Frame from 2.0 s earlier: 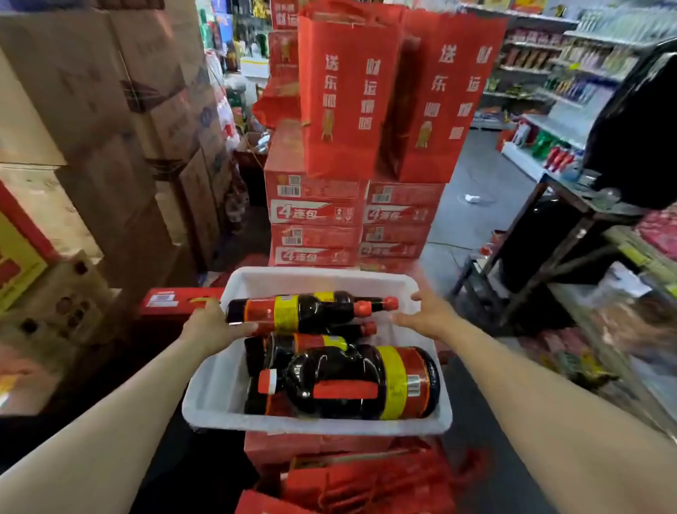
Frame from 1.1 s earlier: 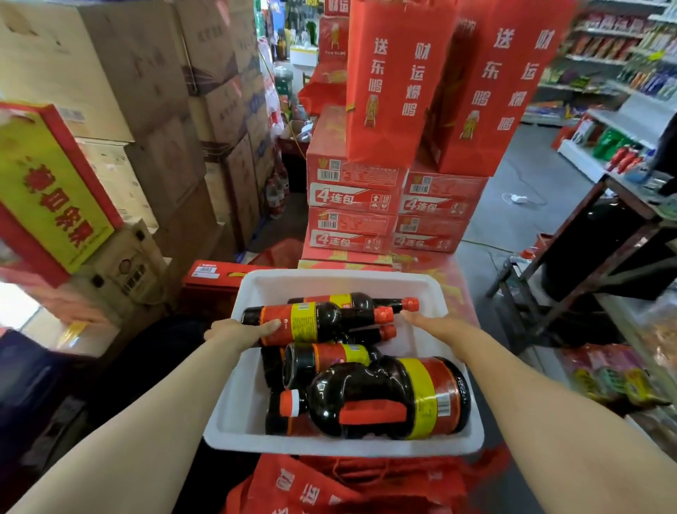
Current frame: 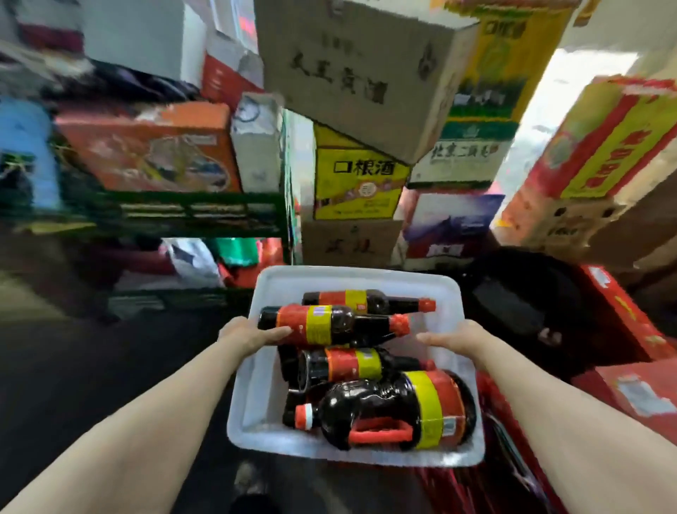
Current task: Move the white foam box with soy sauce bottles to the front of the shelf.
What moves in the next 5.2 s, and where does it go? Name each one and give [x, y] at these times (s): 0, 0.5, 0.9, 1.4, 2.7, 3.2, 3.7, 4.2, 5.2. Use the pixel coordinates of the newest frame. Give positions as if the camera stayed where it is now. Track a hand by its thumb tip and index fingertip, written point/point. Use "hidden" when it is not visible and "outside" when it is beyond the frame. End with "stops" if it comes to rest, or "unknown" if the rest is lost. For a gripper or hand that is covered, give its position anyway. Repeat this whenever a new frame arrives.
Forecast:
white foam box: [358, 366] [134, 337] [10, 341] outside outside outside hidden hidden hidden
large soy sauce jug with red handle: [389, 410] [160, 349] [42, 324] outside outside outside hidden hidden hidden
slim soy sauce bottle with red cap: [330, 324] [79, 318] outside outside outside hidden hidden hidden hidden
slim soy sauce bottle with red cap: [362, 365] [148, 336] [22, 338] outside outside outside hidden hidden hidden
slim soy sauce bottle with red cap: [366, 301] [101, 274] outside outside outside hidden hidden hidden hidden
left hand: [291, 328]/[257, 337] [21, 335]/outside outside outside outside unknown
right hand: [412, 337]/[450, 334] [154, 278]/[213, 271] [7, 273]/[61, 262] outside outside unknown

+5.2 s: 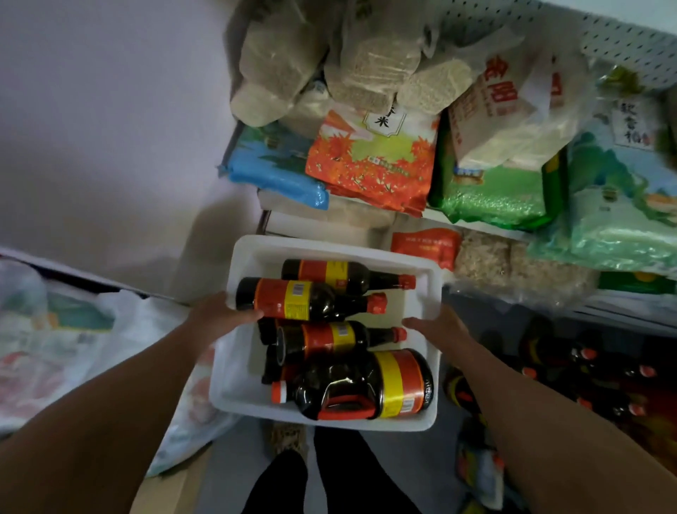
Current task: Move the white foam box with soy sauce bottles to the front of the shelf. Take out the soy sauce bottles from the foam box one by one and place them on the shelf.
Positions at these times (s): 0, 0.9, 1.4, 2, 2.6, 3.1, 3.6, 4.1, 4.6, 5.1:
white foam box: [329, 334] [336, 298] stops
large soy sauce jug with red handle: [358, 386] [357, 335] [356, 336] [358, 338] [339, 313] [371, 246] [622, 134] outside outside outside
slim soy sauce bottle with red cap: [306, 300] [320, 269] stops
slim soy sauce bottle with red cap: [337, 338] [342, 305] stops
slim soy sauce bottle with red cap: [346, 276] [354, 252] stops
left hand: [265, 317]/[250, 309] [292, 268]/[268, 267] [324, 316]/[305, 326] [316, 320]/[304, 321] [305, 253]/[287, 245] [344, 162]/[346, 135] unknown
right hand: [401, 321]/[423, 310] [398, 290]/[426, 282] [382, 306]/[391, 310] [389, 318]/[401, 316] [370, 329]/[380, 317] [412, 281]/[404, 261] [614, 277]/[523, 205] outside/[632, 13] outside outside

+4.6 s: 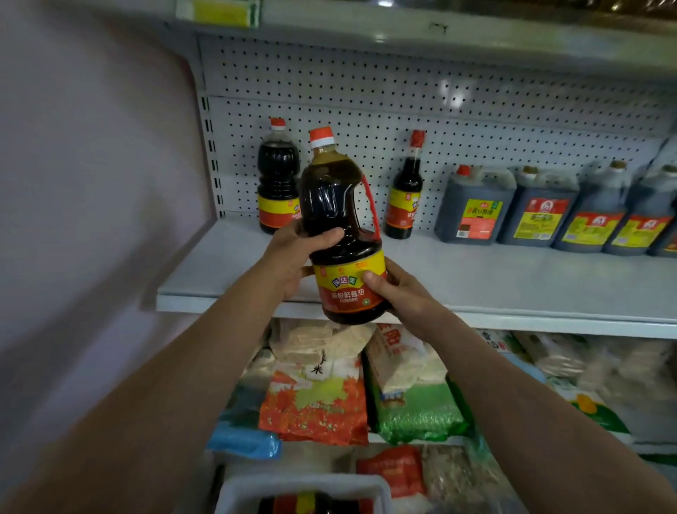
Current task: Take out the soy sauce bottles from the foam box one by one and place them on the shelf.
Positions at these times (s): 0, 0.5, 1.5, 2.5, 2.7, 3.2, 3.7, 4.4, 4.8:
large soy sauce jug with red handle: [343, 235] [341, 226] [330, 193] [322, 188] stops
left hand: [342, 235]/[332, 218] [340, 229]/[328, 210] [335, 196]/[320, 185] [327, 188]/[311, 177] [329, 196]/[313, 190] [321, 254]/[297, 239] [287, 391]/[268, 365] [293, 499]/[276, 475] [325, 507]/[307, 495]
right hand: [359, 272]/[358, 259] [342, 266]/[348, 245] [336, 222]/[349, 210] [329, 216]/[339, 203] [336, 213]/[349, 204] [347, 259]/[362, 236] [332, 387]/[349, 344] [336, 503]/[352, 478] [347, 509]/[359, 497]

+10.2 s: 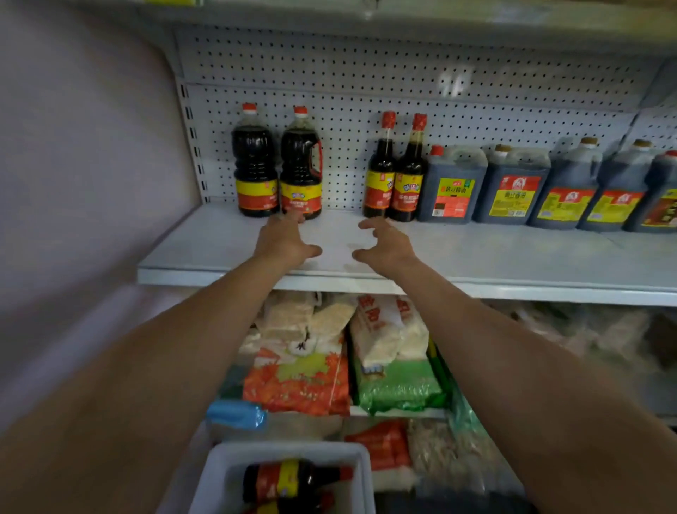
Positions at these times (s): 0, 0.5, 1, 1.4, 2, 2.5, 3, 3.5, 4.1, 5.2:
slim soy sauce bottle with red cap: [284, 508] [284, 508] [284, 508] [284, 508] outside [289, 512] [322, 414] [358, 250] [394, 208] [384, 179]
left hand: [323, 251]/[301, 221] [301, 347]/[283, 313] [314, 420]/[294, 398] [340, 480]/[323, 467] outside outside/[325, 512] [337, 366]/[339, 361] [357, 185]/[352, 194] [406, 226]/[387, 197] [379, 191]/[372, 170]
right hand: [354, 253]/[362, 227] [338, 345]/[342, 316] [354, 424]/[355, 411] [368, 474]/[372, 465] [365, 505]/[371, 509] [366, 503]/outside [336, 452]/[332, 430] [363, 293]/[364, 275] [393, 241]/[393, 215] [384, 220]/[395, 198]

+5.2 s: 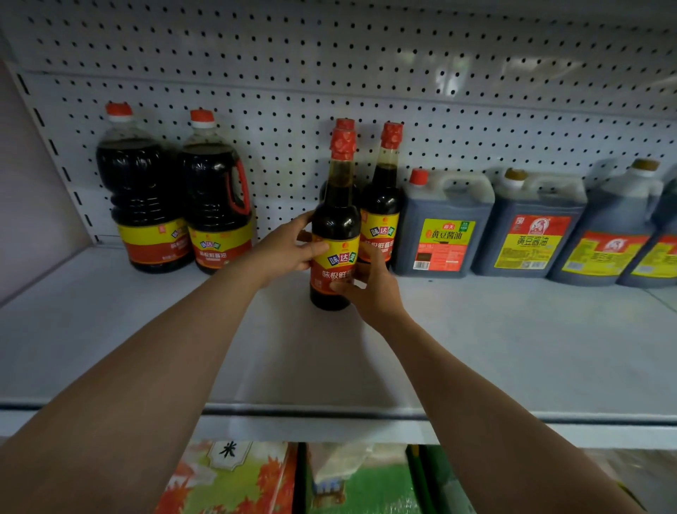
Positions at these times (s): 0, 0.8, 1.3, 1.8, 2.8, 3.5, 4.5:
slim soy sauce bottle with red cap: [335, 225] [320, 257] stops
left hand: [327, 245]/[320, 210] [246, 373]/[223, 316] outside/[131, 489] outside outside outside outside
right hand: [337, 286]/[356, 250] [296, 377]/[326, 321] outside/[258, 483] outside outside outside outside

